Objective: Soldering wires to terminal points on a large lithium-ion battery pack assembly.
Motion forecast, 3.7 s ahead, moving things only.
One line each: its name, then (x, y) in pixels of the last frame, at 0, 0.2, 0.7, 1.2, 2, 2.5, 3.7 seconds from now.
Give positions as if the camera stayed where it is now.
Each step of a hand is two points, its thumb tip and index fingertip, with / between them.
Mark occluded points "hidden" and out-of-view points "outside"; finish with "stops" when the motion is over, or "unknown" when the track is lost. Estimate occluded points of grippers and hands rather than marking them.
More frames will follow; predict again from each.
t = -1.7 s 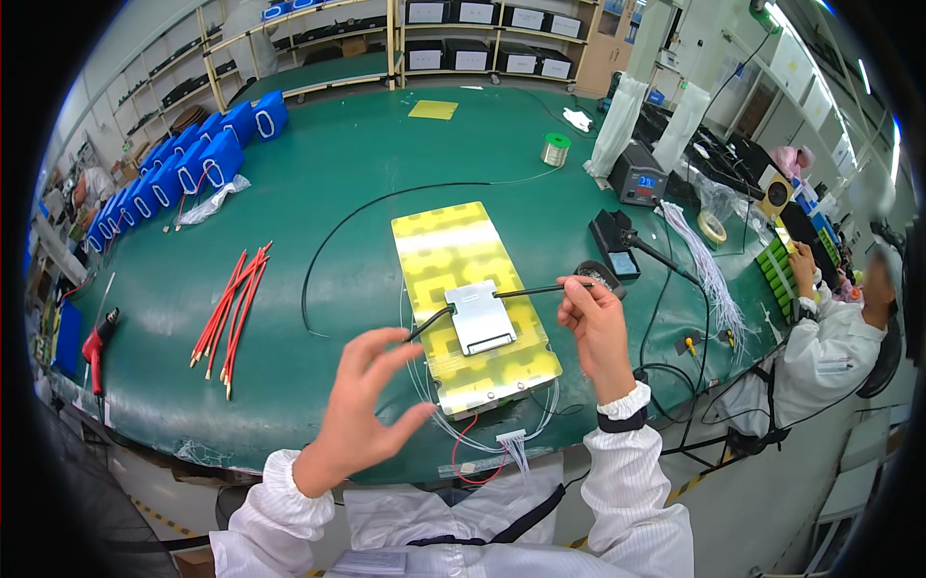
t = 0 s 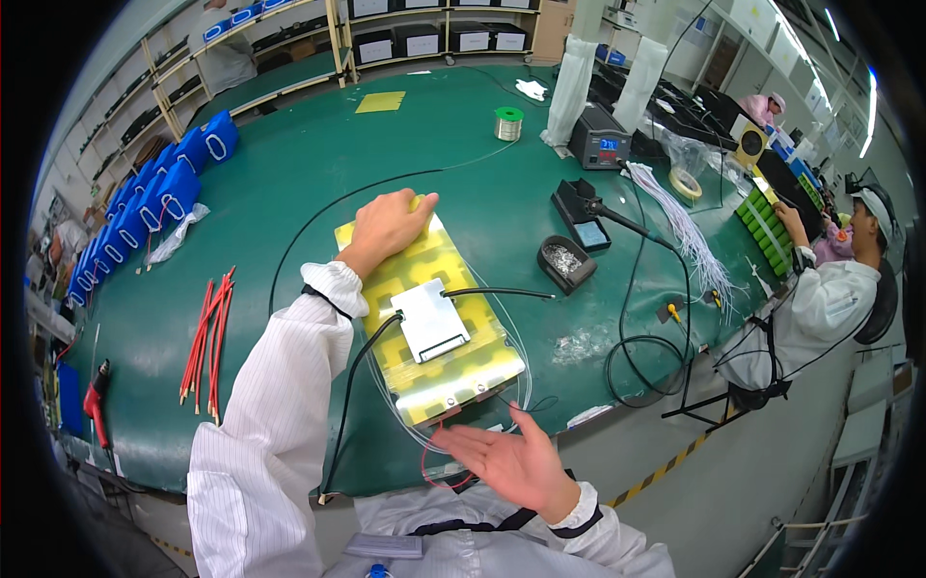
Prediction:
green-cell battery pack with yellow cover: (431, 315) (427, 317) (432, 310) (414, 328) (594, 387) (752, 468) (479, 337)
white wire harness with connector: (489, 431) (489, 431) (489, 431) (523, 349) hidden hidden (585, 477)
left hand: (436, 197)/(413, 213) (430, 199)/(410, 214) (441, 188)/(410, 208) (424, 206)/(390, 224) (728, 158)/(566, 225) (549, 407)/(765, 280) (363, 300)/(404, 286)
right hand: (516, 408)/(460, 427) (501, 386)/(425, 431) (516, 360)/(440, 361) (525, 373)/(437, 362) (602, 538)/(671, 472) outside/(725, 559) (514, 444)/(598, 375)

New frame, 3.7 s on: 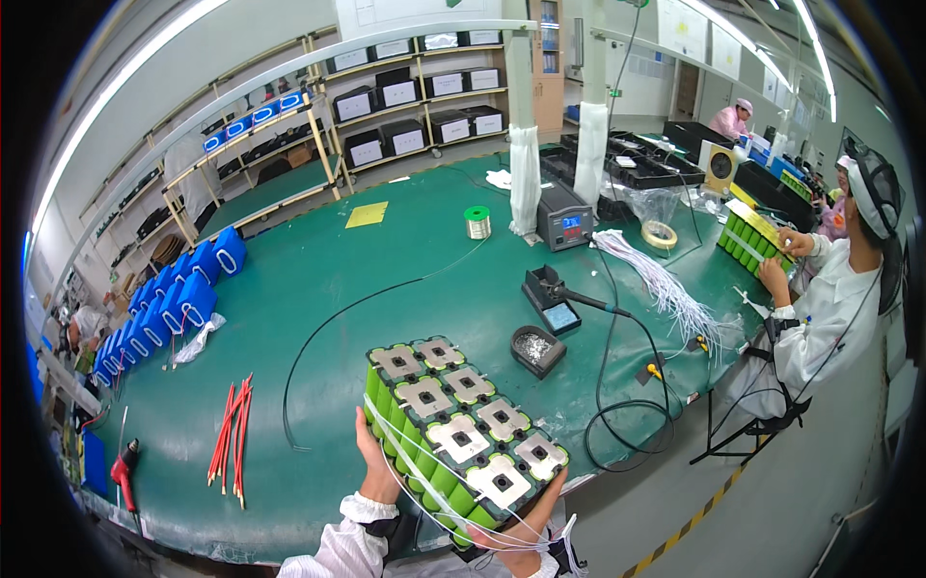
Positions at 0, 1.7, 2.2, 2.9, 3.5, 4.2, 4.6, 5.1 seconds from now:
green-cell battery pack with yellow cover: (456, 433) (415, 439) stops
white wire harness with connector: (550, 546) (475, 566) (475, 566) (462, 547) (448, 566) (455, 574) outside outside
left hand: (361, 407)/(396, 394) (342, 431)/(342, 408) outside (449, 536)/(459, 529) outside/(449, 577) outside/(449, 575) outside outside
right hand: (480, 520)/(569, 455) (449, 551)/(510, 509) outside outside outside outside outside outside

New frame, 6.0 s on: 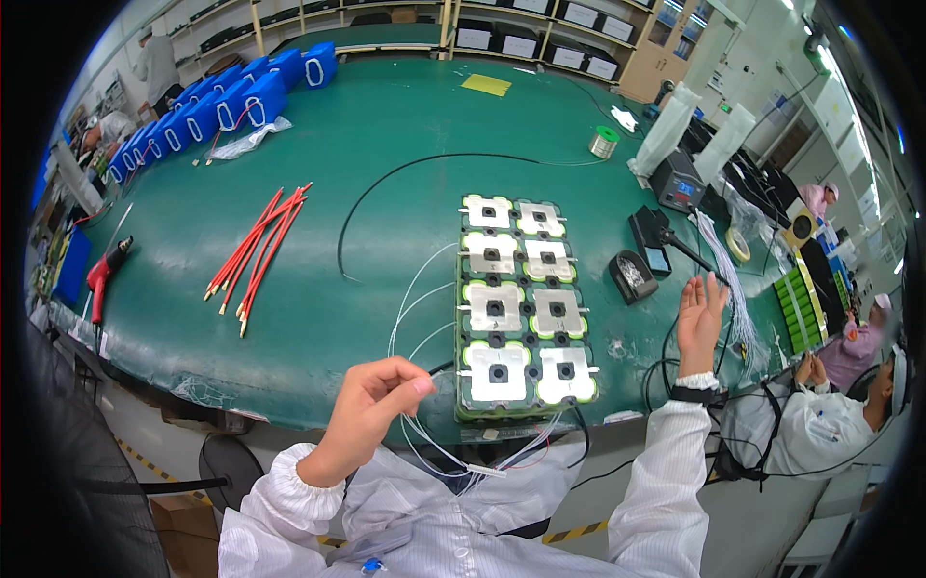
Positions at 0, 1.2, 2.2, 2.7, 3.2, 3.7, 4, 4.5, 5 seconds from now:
soldering iron: (689, 253) (613, 421) (567, 428) (587, 402) (631, 359) (653, 346) (661, 348) (659, 337) (665, 340)
white wire harness with connector: (483, 470) (440, 457) (436, 457) (438, 457) (440, 456) (443, 458) stops
left hand: (423, 385)/(427, 393) (450, 373)/(452, 386) stops
right hand: (712, 282)/(718, 279) (589, 426)/(613, 392) (528, 423)/(540, 400) (596, 413)/(619, 380) (663, 373)/(669, 332) (689, 376)/(687, 327) (689, 380)/(688, 323) (669, 369)/(671, 324) (673, 370)/(672, 332)

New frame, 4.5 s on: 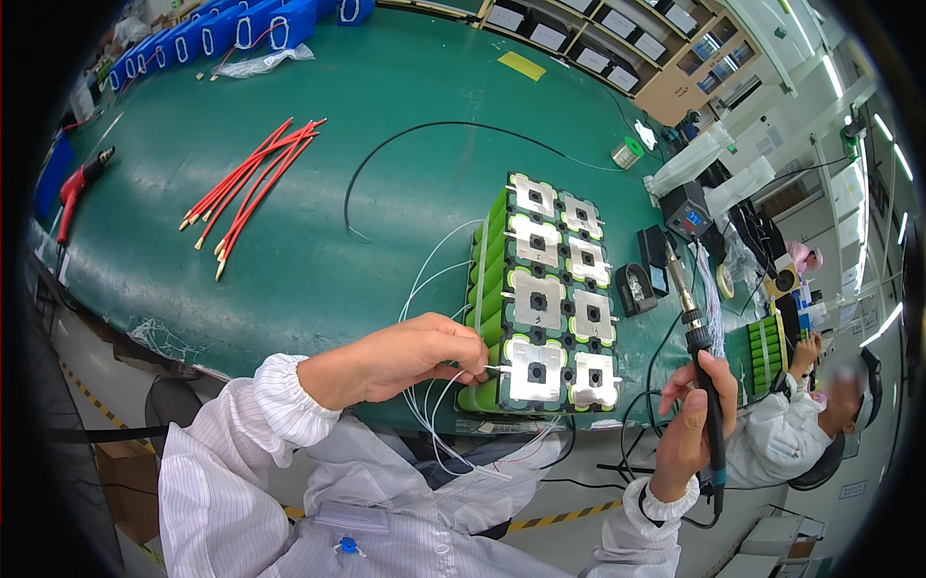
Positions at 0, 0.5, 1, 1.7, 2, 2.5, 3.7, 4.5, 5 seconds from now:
soldering iron: (703, 364) (706, 367) (714, 390) (581, 508) (560, 488) (575, 489) (687, 370) (640, 354) (638, 352)
white wire harness with connector: (463, 458) (462, 461) (494, 472) (487, 469) (487, 475) (506, 476) (463, 444) (450, 435) (448, 437)
left hand: (482, 363)/(478, 376) (482, 363)/(477, 378) (411, 386)/(415, 364) (459, 482)/(463, 475) (466, 488)/(466, 476) (404, 532)/(411, 528) (472, 287)/(463, 301) (484, 293)/(477, 311) (481, 296)/(476, 313)
right hand: (701, 394)/(705, 353) (703, 395)/(702, 359) (709, 415)/(711, 384) (514, 500)/(567, 510) (491, 480)/(536, 492) (507, 475)/(557, 494) (655, 361)/(651, 343) (596, 343)/(597, 327) (598, 342)/(599, 328)

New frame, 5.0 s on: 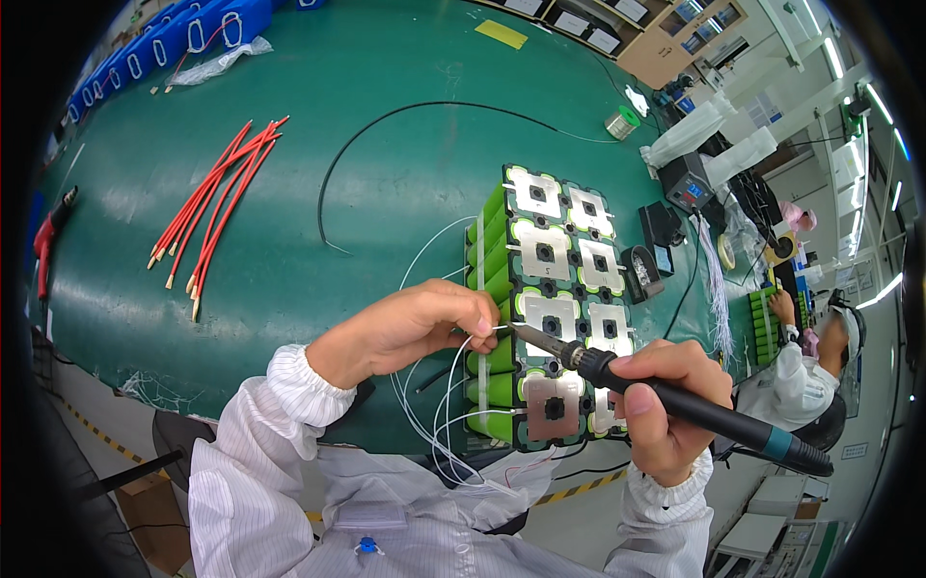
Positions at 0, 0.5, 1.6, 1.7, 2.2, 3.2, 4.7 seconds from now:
soldering iron: (668, 397) (668, 393) (663, 396) (663, 395) (694, 381) (730, 379) (500, 446)
white wire harness with connector: (463, 470) hidden (465, 476) (465, 475) (467, 471) (490, 472) (431, 466)
right hand: (625, 388)/(625, 368) (624, 386)/(623, 368) (637, 391)/(639, 366) (638, 390)/(640, 365) (725, 399)/(704, 360) (718, 407)/(714, 386) (438, 455)/(465, 449)

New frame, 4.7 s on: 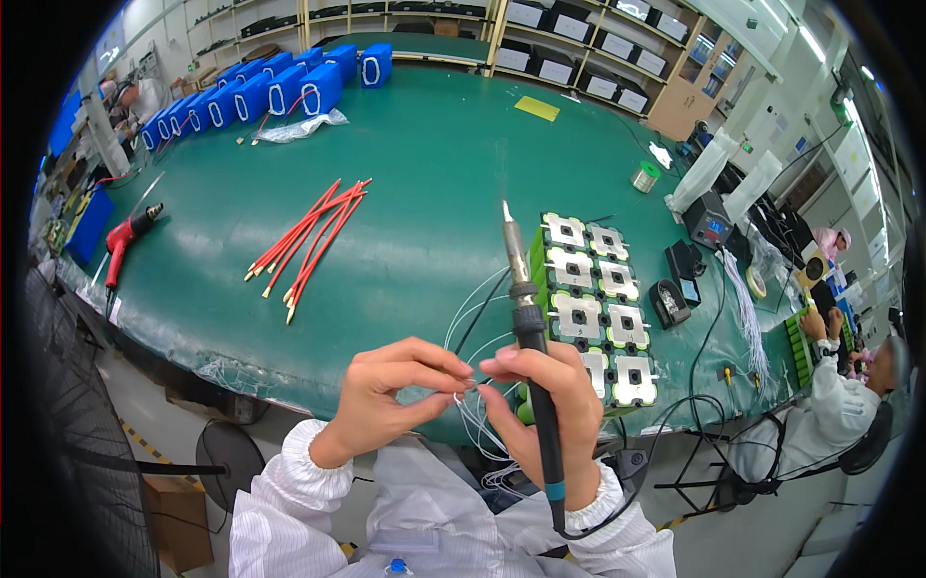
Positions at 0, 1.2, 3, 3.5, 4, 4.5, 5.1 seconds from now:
soldering iron: (537, 368) (563, 376) (548, 458) (550, 455) (550, 456) (553, 456) (561, 442)
white wire harness with connector: (485, 433) (505, 455) stops
left hand: (449, 394)/(461, 386) (445, 396)/(439, 391) (437, 400)/(435, 404) stops
right hand: (493, 389)/(512, 354) (509, 419)/(547, 387) (567, 483)/(562, 471) (565, 481)/(561, 469) (567, 482)/(563, 470) (577, 478)/(559, 467) (607, 462)/(580, 443)

